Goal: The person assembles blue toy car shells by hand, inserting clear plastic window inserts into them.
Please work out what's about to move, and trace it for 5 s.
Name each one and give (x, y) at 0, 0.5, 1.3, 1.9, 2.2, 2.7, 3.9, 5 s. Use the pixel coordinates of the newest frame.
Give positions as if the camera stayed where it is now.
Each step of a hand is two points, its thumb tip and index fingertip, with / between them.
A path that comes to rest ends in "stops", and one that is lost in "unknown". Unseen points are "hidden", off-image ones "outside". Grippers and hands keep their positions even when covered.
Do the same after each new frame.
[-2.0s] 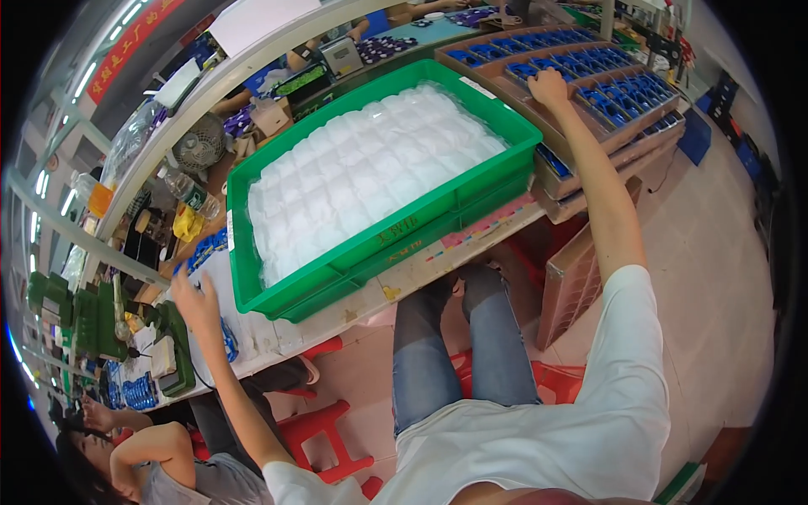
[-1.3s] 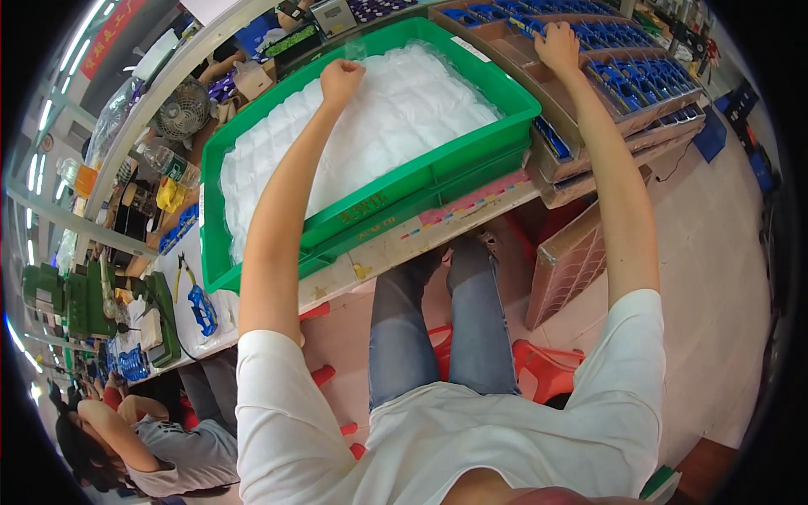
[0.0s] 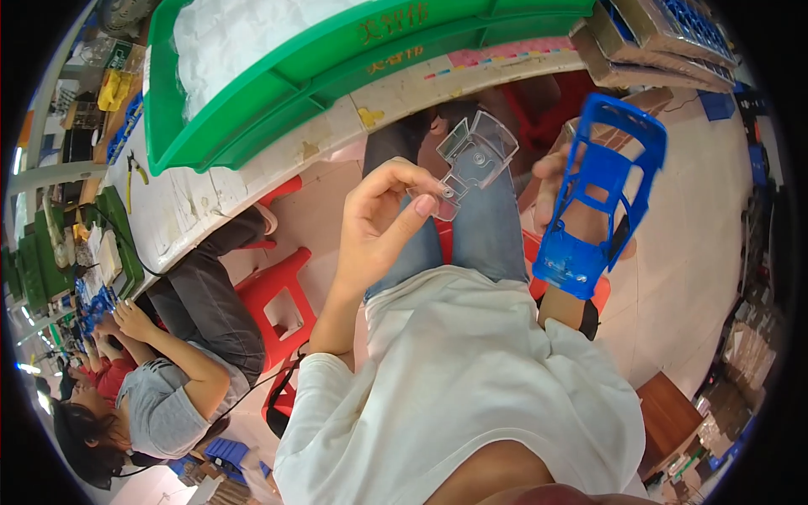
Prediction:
blue toy car shell: (600, 193) (545, 179) (525, 180) (524, 229) (516, 242) (505, 185) (514, 189) (508, 202)
clear plastic window insert: (470, 162) (460, 181) (493, 197) (461, 156) (443, 193) (371, 145) (522, 243) (519, 225)
left hand: (431, 203)/(434, 188) (412, 225)/(412, 209) (467, 273)/(465, 278) (441, 213)/(433, 212) (379, 153)/(434, 138) (365, 160)/(336, 150) (493, 283)/(501, 283) (537, 294)/(521, 244)
right hand: (643, 249)/(563, 133) (532, 221)/(558, 120) (481, 203)/(564, 140) (557, 275)/(481, 160) (547, 285)/(470, 186) (473, 208)/(514, 140) (475, 192)/(554, 175) (469, 207)/(568, 215)

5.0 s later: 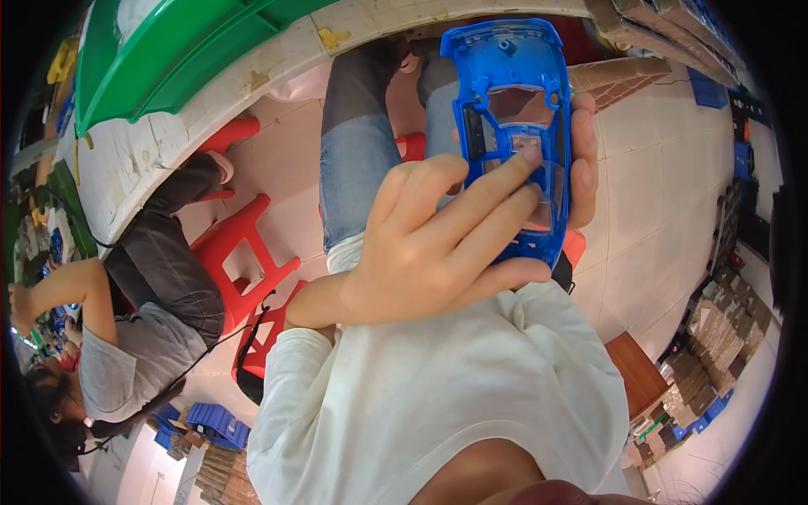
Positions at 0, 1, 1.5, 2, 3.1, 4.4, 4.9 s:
blue toy car shell: (511, 139) (398, 112) (402, 113) (402, 113) (379, 114) (116, 177) (105, 181)
clear plastic window insert: (523, 170) (409, 126) (412, 125) (414, 124) (394, 129) hidden hidden
left hand: (538, 258)/(521, 195) (391, 95)/(387, 83) (397, 99)/(390, 89) (407, 100)/(388, 98) (383, 95)/(377, 82) (104, 178)/(109, 182) unknown
right hand: (456, 141)/(591, 166) (418, 108)/(424, 98) (420, 106)/(431, 103) (431, 104)/(441, 107) (409, 139)/(404, 122) unknown

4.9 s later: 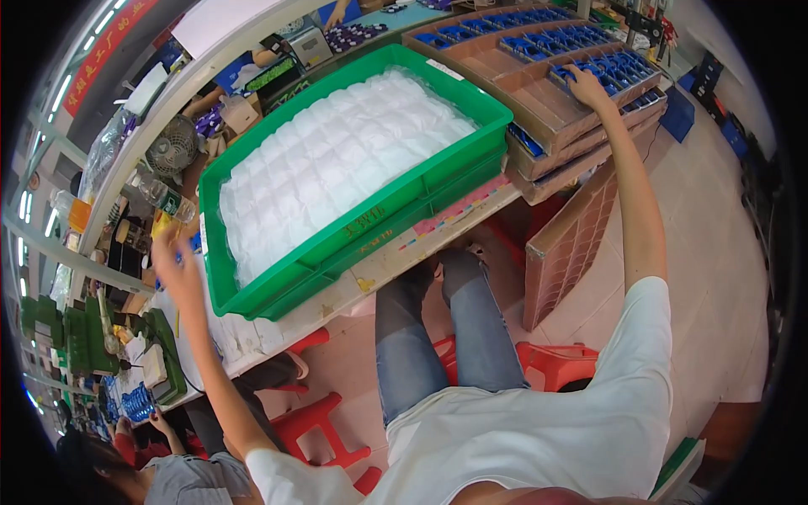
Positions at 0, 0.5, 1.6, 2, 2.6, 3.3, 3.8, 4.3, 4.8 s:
blue toy car shell: (569, 80) (569, 80) (617, 53) (546, 232) (474, 312) (446, 344) (466, 335) (479, 331) (503, 338)
clear plastic window insert: hidden hidden (349, 167) (332, 176) (262, 351) (331, 304) (399, 318) (411, 339) (417, 344)
left hand: (182, 236)/(173, 226) (475, 134)/(452, 124) (338, 172)/(331, 162) (348, 185)/(332, 175) (266, 366)/(260, 360) (318, 341)/(319, 334) (372, 347)/(372, 338) (379, 357)/(379, 348) (383, 360)/(384, 349)
right hand: (568, 76)/(562, 64) (567, 77)/(562, 64) (602, 55)/(639, 50) (575, 231)/(559, 193) (491, 296)/(473, 281) (456, 308)/(415, 325) (517, 321)/(423, 306) (535, 333)/(448, 303) (534, 292)/(454, 325)

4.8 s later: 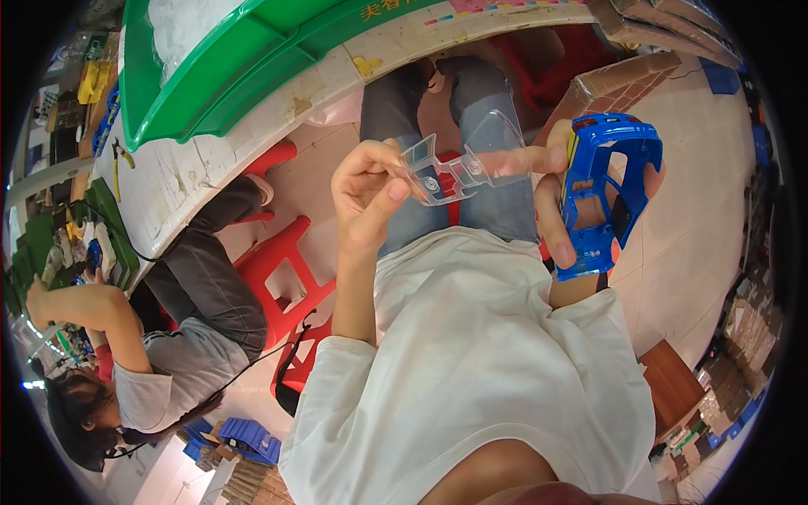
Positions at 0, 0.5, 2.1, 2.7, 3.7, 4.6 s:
blue toy car shell: (606, 193) (630, 180) (594, 187) (534, 228) (517, 227) (522, 152)
clear plastic window insert: (462, 164) (465, 161) (460, 162) (445, 149) (438, 134) (435, 138)
left hand: (402, 186)/(401, 166) (403, 183)/(401, 166) (394, 182)/(398, 165) (382, 177)/(384, 162) (379, 164)/(379, 148) (399, 174)/(386, 163)
right hand: (660, 150)/(555, 149) (688, 188)/(612, 132) (649, 224)/(560, 143) (562, 282)/(506, 188) (536, 278)/(494, 193) (535, 169)/(529, 99)

